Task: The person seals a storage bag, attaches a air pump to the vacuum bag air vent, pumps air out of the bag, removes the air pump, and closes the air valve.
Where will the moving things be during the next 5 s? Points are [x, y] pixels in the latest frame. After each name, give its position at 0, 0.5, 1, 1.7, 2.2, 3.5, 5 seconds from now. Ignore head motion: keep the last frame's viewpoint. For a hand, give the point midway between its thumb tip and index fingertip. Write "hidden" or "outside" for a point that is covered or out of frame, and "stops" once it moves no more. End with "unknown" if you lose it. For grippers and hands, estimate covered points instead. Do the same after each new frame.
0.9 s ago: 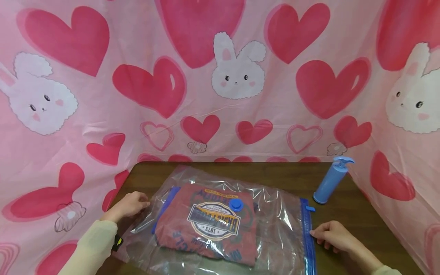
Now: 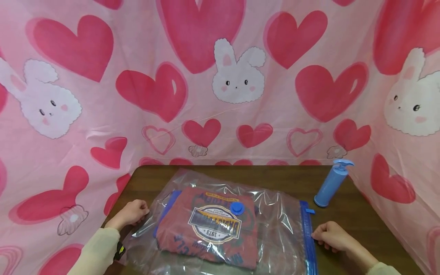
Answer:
clear vacuum storage bag with folded clothes: [221, 229] [219, 228] [219, 227] [219, 225] [219, 225] [222, 219] [222, 220]
round blue valve cap: [236, 208] [235, 205] [235, 204] [233, 201] [233, 201] [234, 195] [235, 195]
right hand: [317, 241] [313, 232] [315, 236] [310, 227] [312, 229] [309, 213] [309, 213]

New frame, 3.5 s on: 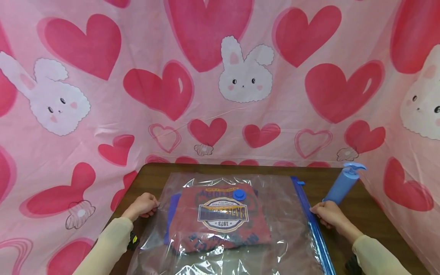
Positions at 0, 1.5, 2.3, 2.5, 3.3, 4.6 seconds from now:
left hand: [155, 209] [154, 210] [155, 208] [155, 208] [158, 196] [221, 201]
right hand: [317, 216] [316, 216] [315, 215] [316, 215] [314, 207] [291, 199]

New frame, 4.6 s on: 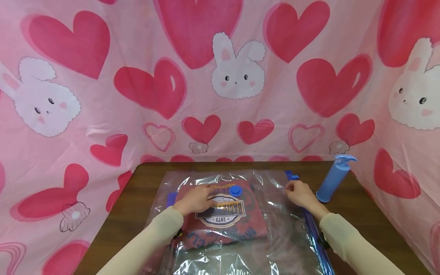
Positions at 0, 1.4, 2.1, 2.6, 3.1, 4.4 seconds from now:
left hand: [217, 198] [230, 197] stops
right hand: [286, 193] [240, 188] [234, 192] stops

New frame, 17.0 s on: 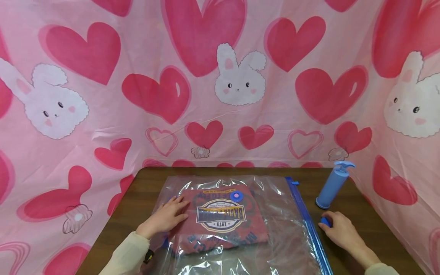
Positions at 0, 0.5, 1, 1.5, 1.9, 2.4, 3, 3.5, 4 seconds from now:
right hand: [323, 223] [323, 224] [321, 222] [318, 219] [315, 220] [314, 223] [314, 220] [322, 217] [342, 193]

